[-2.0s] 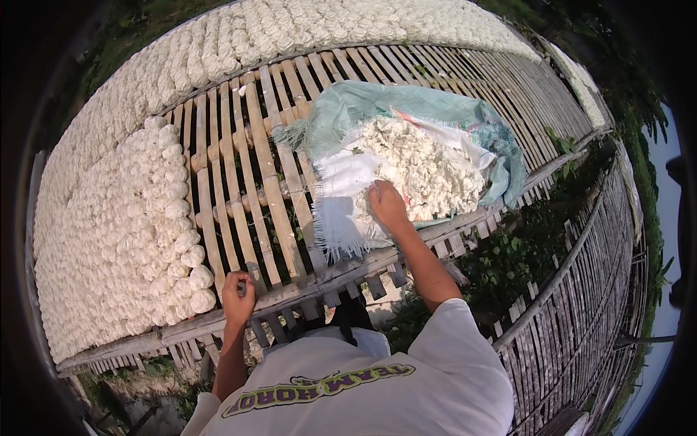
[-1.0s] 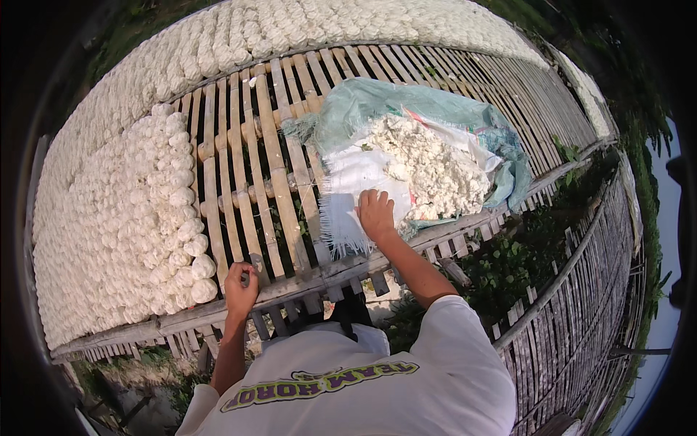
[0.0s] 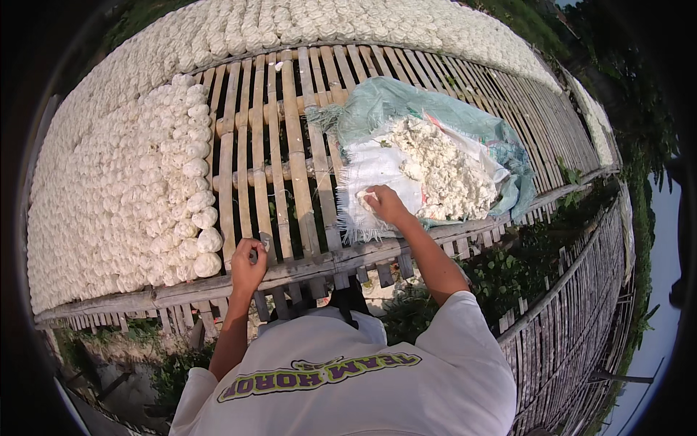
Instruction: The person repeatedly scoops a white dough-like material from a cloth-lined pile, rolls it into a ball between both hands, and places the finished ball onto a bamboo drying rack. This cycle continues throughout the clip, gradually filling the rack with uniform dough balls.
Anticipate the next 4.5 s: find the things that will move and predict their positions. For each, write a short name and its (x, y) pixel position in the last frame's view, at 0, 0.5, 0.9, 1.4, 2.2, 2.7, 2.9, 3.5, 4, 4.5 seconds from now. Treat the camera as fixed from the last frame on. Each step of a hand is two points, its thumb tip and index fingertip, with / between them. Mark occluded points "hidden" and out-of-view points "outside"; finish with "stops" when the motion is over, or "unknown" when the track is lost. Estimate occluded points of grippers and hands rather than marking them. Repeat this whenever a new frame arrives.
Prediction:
white dough ball: (369, 199) (388, 197) (408, 191) (406, 193) (384, 199) (328, 219) (297, 252) (282, 255) (278, 248) (261, 258)
left hand: (261, 246)/(260, 246) (262, 246)/(261, 246) (261, 245)/(260, 246) (260, 246)/(258, 246) (263, 246)/(261, 247) (282, 218)/(307, 209) (271, 210)/(306, 205) (253, 222)/(297, 218) (238, 227)/(278, 213) (232, 218)/(273, 208)
right hand: (366, 199)/(370, 192) (381, 192)/(391, 183) (413, 177)/(416, 179) (394, 194)/(409, 184) (370, 202)/(379, 187) (329, 217)/(339, 194) (288, 250)/(293, 222) (262, 253)/(262, 234) (254, 250)/(253, 238) (243, 263)/(245, 247)

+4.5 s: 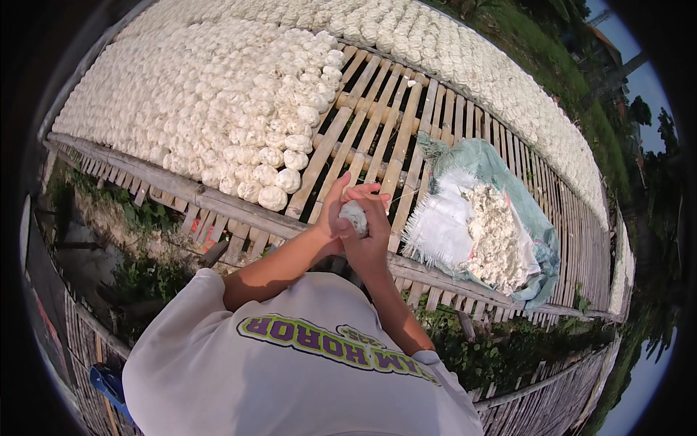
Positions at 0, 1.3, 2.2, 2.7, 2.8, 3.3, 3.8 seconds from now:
white dough ball: (354, 218) (363, 227) (368, 219) (350, 223) stops
left hand: (344, 172)/(381, 187) (345, 173)/(385, 197) (334, 169)/(372, 180) (344, 172)/(380, 189) (347, 174)/(380, 192) (327, 175)/(370, 189) (335, 174)/(373, 192)
right hand: (342, 212)/(352, 200) (342, 216)/(352, 208) (332, 222)/(354, 197) (344, 212)/(354, 202) (350, 209)/(354, 201) (333, 219)/(336, 205) (337, 212)/(344, 203)

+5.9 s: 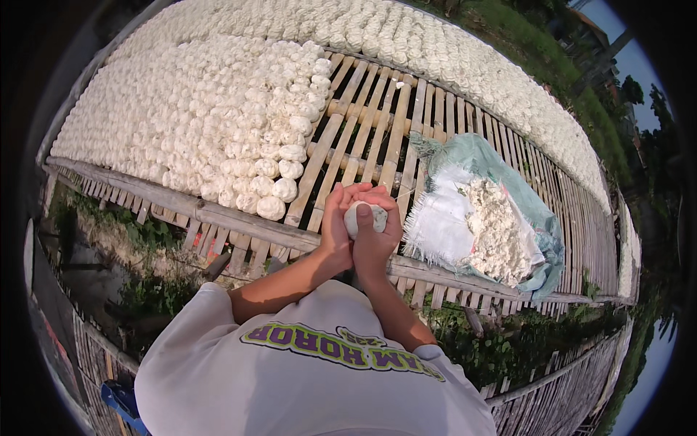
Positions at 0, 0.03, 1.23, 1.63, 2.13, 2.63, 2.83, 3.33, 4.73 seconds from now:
white dough ball: (365, 219) (362, 221) (346, 212) (353, 214) (362, 215) (364, 211) (359, 219) (356, 221) (410, 225)
left hand: (335, 177)/(369, 185) (332, 177)/(367, 183) (336, 171)/(373, 179) (344, 169)/(379, 180) (353, 171)/(386, 187) (353, 178)/(386, 187) (358, 176)/(388, 190) (349, 194)/(365, 199) (406, 195)/(408, 205)
right hand: (342, 214)/(359, 199) (343, 212)/(360, 198) (330, 211)/(350, 186) (331, 210)/(348, 192) (349, 208)/(356, 199) (344, 205)/(355, 203) (344, 215)/(354, 207) (467, 207)/(479, 198) (410, 226)/(417, 204)

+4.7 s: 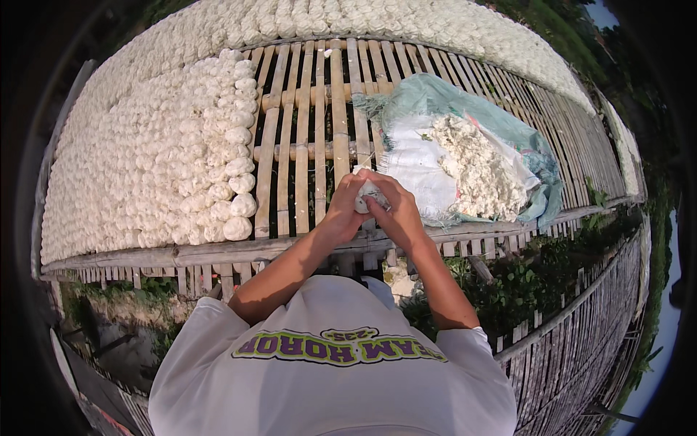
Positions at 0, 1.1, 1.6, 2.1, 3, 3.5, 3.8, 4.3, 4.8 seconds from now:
white dough ball: (370, 197) (353, 200) (336, 194) (332, 202) (319, 195) (311, 207) (312, 216) (310, 220) (309, 229)
left hand: (355, 169)/(365, 176) (324, 164)/(370, 180) (297, 164)/(342, 172) (297, 166)/(339, 179) (278, 169)/(326, 172) (281, 169)/(339, 167) (280, 171)/(336, 165) (294, 174)/(347, 180) (299, 172)/(355, 183)
right hand: (370, 199)/(370, 173) (330, 195)/(339, 176) (315, 188)/(317, 180) (321, 185)/(324, 180) (296, 196)/(304, 177) (287, 211)/(295, 191) (297, 225)/(300, 205) (296, 231)/(295, 215) (289, 247)/(285, 229)

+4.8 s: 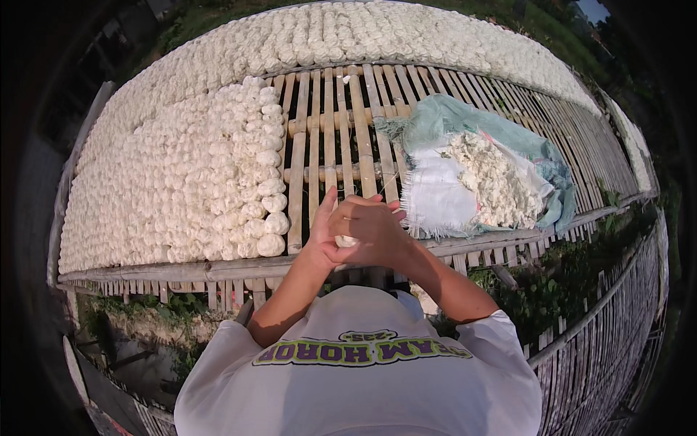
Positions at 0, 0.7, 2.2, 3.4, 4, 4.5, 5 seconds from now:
white dough ball: (346, 239) hidden (342, 226) (340, 208) (346, 181) (289, 114) (270, 80)
left hand: (334, 188)/(386, 196) (332, 186)/(379, 196) (336, 183)/(376, 191) (317, 176)/(361, 175) (329, 162)/(358, 179) (294, 103)/(296, 111) (278, 83)/(270, 76)
right hand: (329, 255)/(326, 238) (320, 244)/(329, 233) (330, 233)/(328, 209) (319, 220)/(330, 193) (334, 199)/(332, 174) (405, 243)/(408, 240) (409, 254)/(411, 253)

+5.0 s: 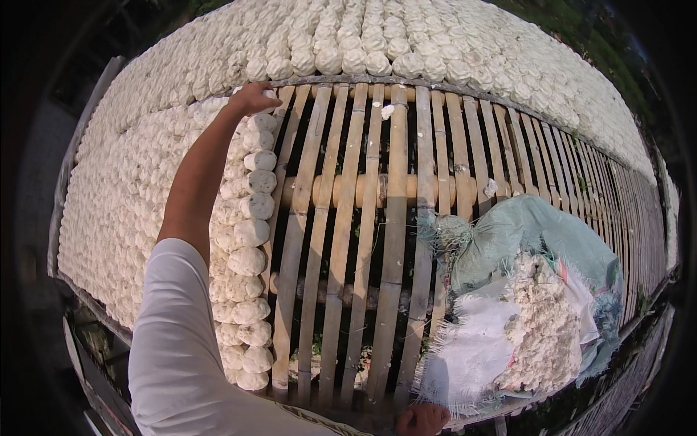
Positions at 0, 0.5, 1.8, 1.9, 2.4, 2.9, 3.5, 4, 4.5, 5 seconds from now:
white dough ball: (267, 99) (245, 96) (256, 112) stops
white dough lump: hidden hidden (492, 354) (492, 354) (492, 354) (487, 348) (482, 331) (486, 332) (502, 336) (488, 328)
left hand: (279, 105)/(271, 89) (268, 110)/(264, 97) (312, 378)/(311, 371) (309, 376)/(308, 369) (306, 372)/(306, 366) (306, 370)/(306, 367) (307, 369)/(307, 367) (306, 366)/(306, 363) (305, 364)/(305, 361) (311, 371)/(310, 367)
right hand: (409, 408)/(412, 408) (406, 416)/(409, 415) (505, 337)/(518, 326) (522, 330)/(539, 322) (529, 326)/(545, 315) (481, 341)/(494, 328) (492, 319)/(505, 318) (483, 330)/(493, 330) (515, 332)/(525, 314) (495, 326)/(498, 323)

